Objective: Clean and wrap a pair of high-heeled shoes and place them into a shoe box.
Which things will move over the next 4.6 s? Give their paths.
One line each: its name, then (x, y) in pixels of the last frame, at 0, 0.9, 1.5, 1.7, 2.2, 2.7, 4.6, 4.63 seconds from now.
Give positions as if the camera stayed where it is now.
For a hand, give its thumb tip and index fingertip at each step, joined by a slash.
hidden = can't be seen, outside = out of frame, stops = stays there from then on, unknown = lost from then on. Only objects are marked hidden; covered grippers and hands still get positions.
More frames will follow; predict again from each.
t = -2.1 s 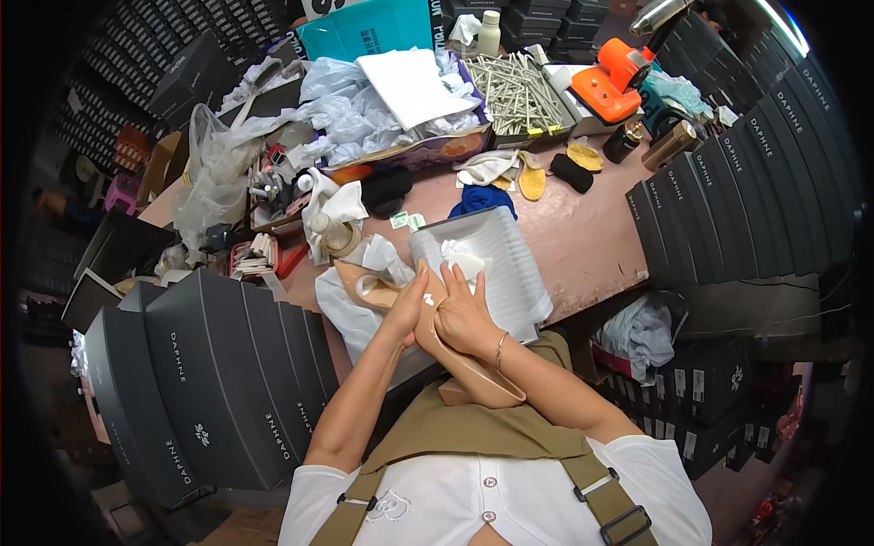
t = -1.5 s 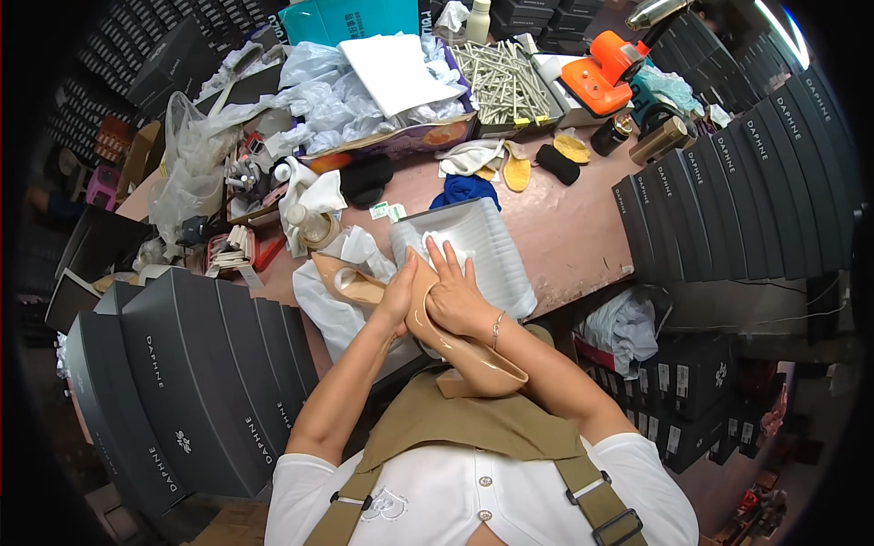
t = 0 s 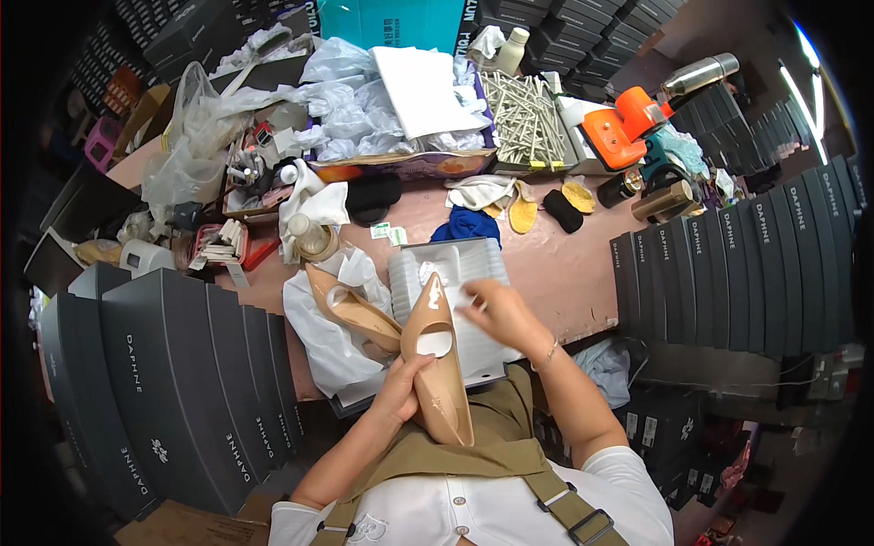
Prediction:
beige high-heeled shoe: (436, 360) (449, 359) (488, 359) (480, 355) (421, 344) (467, 353) (537, 302) (537, 302)
beige high-heeled shoe: (352, 310) (352, 310) (352, 310) (352, 310) (352, 310) (352, 310) (446, 319) (448, 321)
crumpled white tissue wad: (470, 300) (444, 344) hidden hidden hidden hidden hidden hidden
small white tissue wad: (430, 273) (430, 273) (430, 273) (430, 273) (427, 308) (449, 342) hidden hidden
left hand: (428, 355)/(432, 343) (440, 336)/(440, 330) (484, 348)/(467, 330) (467, 341)/(459, 328) (395, 333)/(401, 322) (466, 358)/(452, 340) (430, 353)/(422, 328) (431, 355)/(422, 329)
right hand: (458, 315)/(462, 289) (459, 345)/(456, 335) (492, 308)/(490, 286) (478, 322)/(475, 268) (450, 326)/(452, 302) (461, 327)/(471, 281) (565, 295)/(563, 286) (560, 294)/(559, 284)

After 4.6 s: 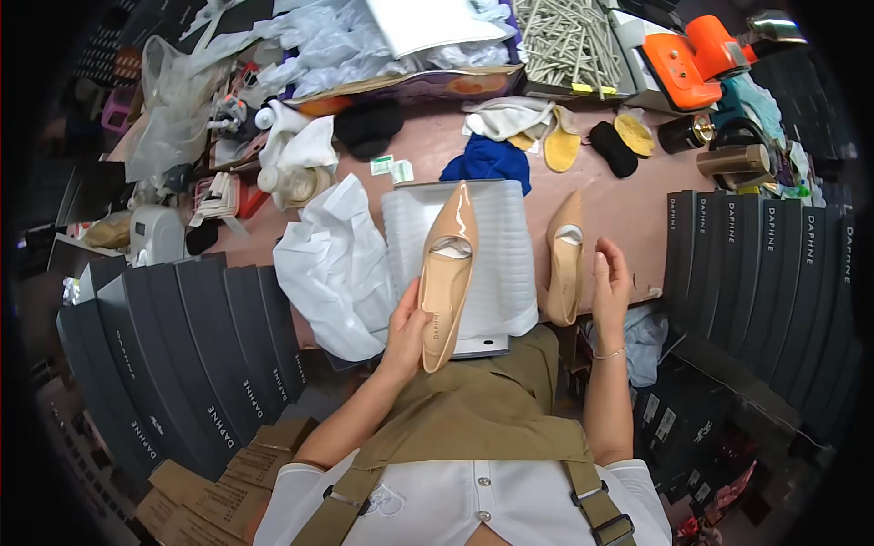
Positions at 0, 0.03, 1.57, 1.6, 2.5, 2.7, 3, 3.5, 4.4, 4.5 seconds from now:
beige high-heeled shoe: (447, 276) (447, 280) (417, 294) (415, 298) (410, 363) (415, 360) (410, 346) (403, 338) (352, 358) (356, 367)
white cleaning cloth: (507, 117) (507, 117) (496, 123) (511, 120) (433, 360) (433, 323) (486, 347) (570, 118) stops
left hand: (427, 314)/(424, 280) (426, 318)/(422, 282) (386, 258)/(425, 251) (382, 260)/(422, 253) (379, 302)/(425, 294) (384, 302)/(432, 294) (364, 285)/(420, 271) (348, 282)/(413, 260) (277, 328)/(352, 254) (280, 349)/(355, 263)
right hand: (599, 254)/(600, 240) (592, 255)/(593, 239) (506, 110)/(507, 107) (515, 108)/(517, 103) (430, 398)/(412, 379) (413, 376)/(403, 359) (491, 355)/(484, 341) (548, 219)/(551, 190) (426, 421)/(427, 400) (422, 414)/(423, 396)

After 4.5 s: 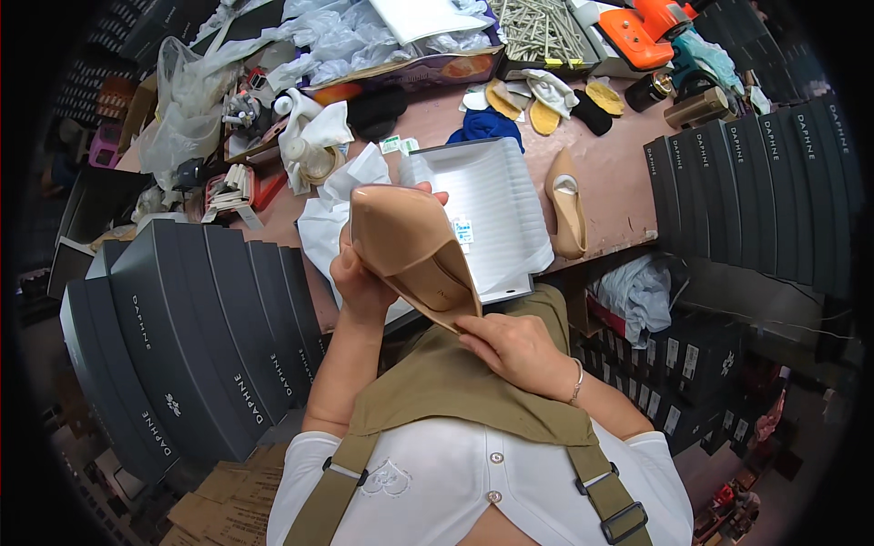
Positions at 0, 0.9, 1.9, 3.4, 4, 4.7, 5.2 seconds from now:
beige high-heeled shoe: (415, 257) (345, 251) (472, 248) (608, 266) (537, 210) (519, 245) (537, 216)
white dust bag: hidden hidden hidden (505, 193) (557, 188) (502, 256) (516, 200)
left hand: (340, 244)/(402, 179) (257, 240)/(301, 180) (436, 189)/(470, 194) (454, 178)/(462, 154) (514, 291)/(563, 272) (419, 194)/(433, 187) (474, 274)/(494, 287)
right hand: (467, 341)/(465, 323) (503, 354)/(510, 362) (559, 337)/(552, 340) (652, 363)/(608, 298) (532, 260)/(542, 233) (537, 330)/(536, 281) (522, 299)/(541, 242)

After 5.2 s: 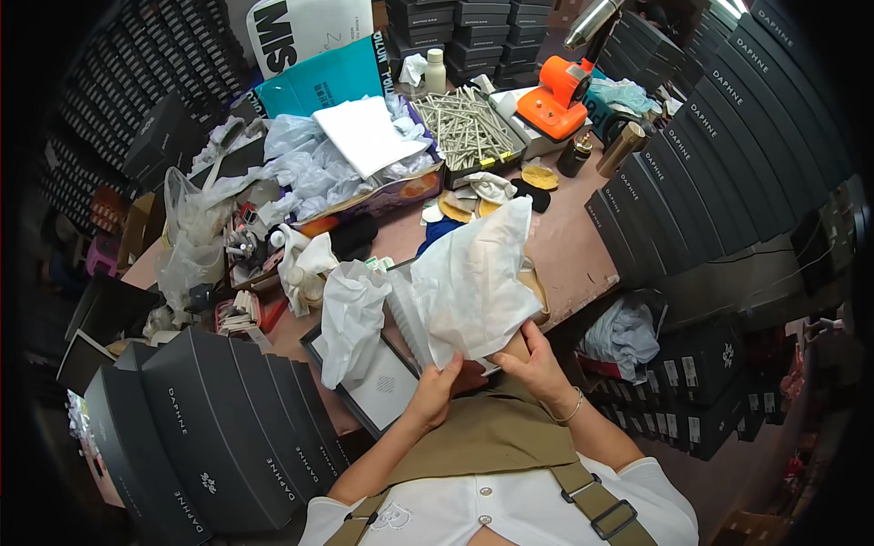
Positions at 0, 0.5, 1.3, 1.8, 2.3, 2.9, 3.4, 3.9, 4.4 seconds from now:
beige high-heeled shoe: (492, 293) (488, 314) (485, 290) (473, 294) (407, 260) (436, 330) hidden hidden hidden
white dust bag: (474, 287) (482, 310) (472, 304) (460, 305) (417, 270) (438, 338) hidden hidden hidden
white ribbed foam sheet: (407, 307) (407, 307) (407, 307) (407, 307) (407, 307) (456, 300) (456, 312) stops
left hand: (456, 352)/(476, 361) (498, 386)/(501, 422) (440, 349)/(457, 339) (404, 340)/(444, 338) (419, 304)/(425, 294) (434, 388)/(443, 399) (441, 381)/(440, 369) (463, 321)/(449, 293) (361, 308)/(352, 310)
right hand: (495, 359)/(501, 314) (512, 329)/(495, 316) (493, 349)/(498, 321) (472, 362)/(475, 329) (515, 353)/(533, 306) (459, 356)/(454, 332) (480, 350)/(474, 334) (526, 325)/(539, 303) (576, 322)/(561, 305)

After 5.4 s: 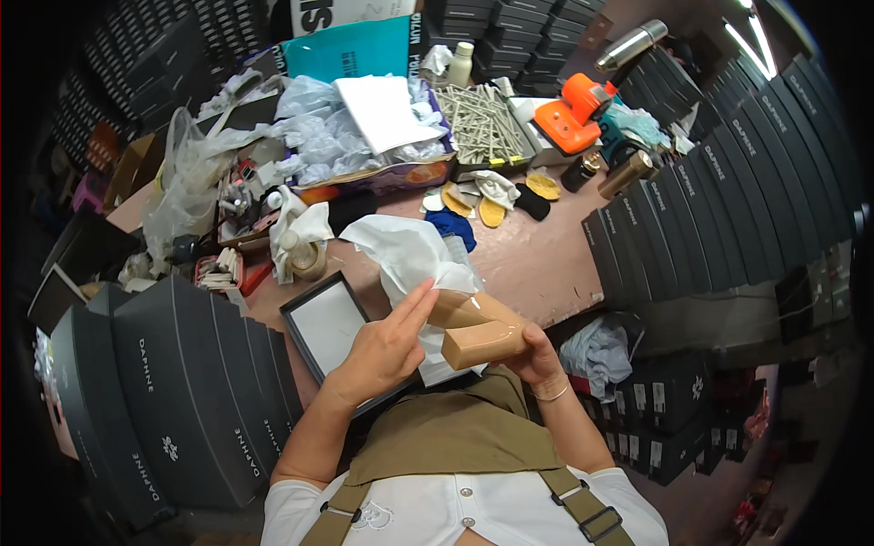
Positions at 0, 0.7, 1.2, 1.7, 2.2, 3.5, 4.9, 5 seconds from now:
beige high-heeled shoe: (471, 321) (502, 295) (409, 283) (441, 304) (435, 293) hidden hidden hidden
white dust bag: (412, 262) (501, 274) (414, 285) (436, 305) (441, 303) (428, 291) hidden hidden
dark gray shoe box base: (437, 328) (437, 328) (437, 328) (437, 328) (437, 328) (437, 328) (440, 306) (435, 313)
dark gray shoe box lid: (337, 339) (337, 339) (337, 339) (337, 339) (337, 339) (338, 341) (431, 315) (430, 325)
left hand: (409, 346)/(432, 292) (510, 384)/(545, 365) (402, 320)/(420, 318) (408, 302)/(394, 264) (470, 319)/(426, 299) (397, 367)/(390, 370) (424, 338)/(403, 328) (426, 348)/(404, 341)
right hand: (528, 329)/(489, 317) (518, 332)/(505, 312) (417, 380)/(409, 354) (472, 374)/(473, 320) (493, 323)/(494, 321) (436, 340)/(429, 311) (468, 307)/(467, 303) (474, 318)/(468, 310)

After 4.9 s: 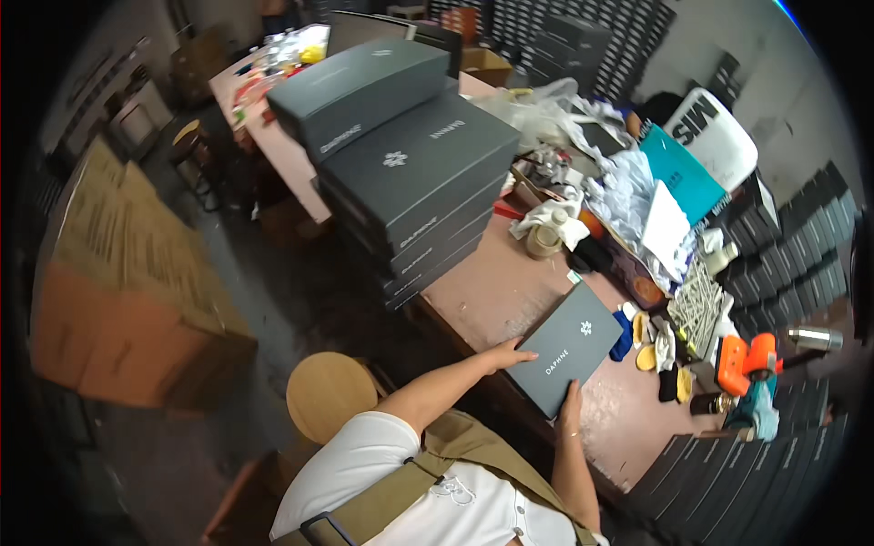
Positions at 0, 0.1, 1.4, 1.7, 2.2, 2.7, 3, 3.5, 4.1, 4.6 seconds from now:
dark gray shoe box base: (563, 358) (555, 359) (516, 414) (527, 446) (542, 498) (551, 459) (568, 445) (668, 457) (648, 425) (648, 425)
dark gray shoe box lid: (564, 348) (557, 351) (527, 392) (541, 427) (560, 483) (566, 446) (577, 436) (673, 455) (658, 428) (658, 428)
closed dark gray Daphne shoe box: (419, 157) (419, 157) (419, 157) (419, 157) (419, 157) (419, 157) (419, 157) (419, 157) (419, 157) (478, 203)
left hand: (536, 358)/(528, 341) (529, 364)/(517, 348) (519, 394)/(504, 377) (530, 432)/(514, 409) (540, 489)/(530, 459) (533, 453)/(524, 425) (512, 435)/(514, 405) (598, 453)/(614, 435) (226, 147)/(228, 140) (431, 278)/(404, 227)
right hand: (574, 380)/(570, 382) (569, 389)/(566, 385) (581, 434)/(560, 421) (594, 461)/(575, 448) (591, 516)/(579, 500) (582, 490)/(570, 473) (558, 479)/(562, 462) (631, 466)/(656, 468) (513, 278)/(532, 242) (540, 236)/(532, 224)

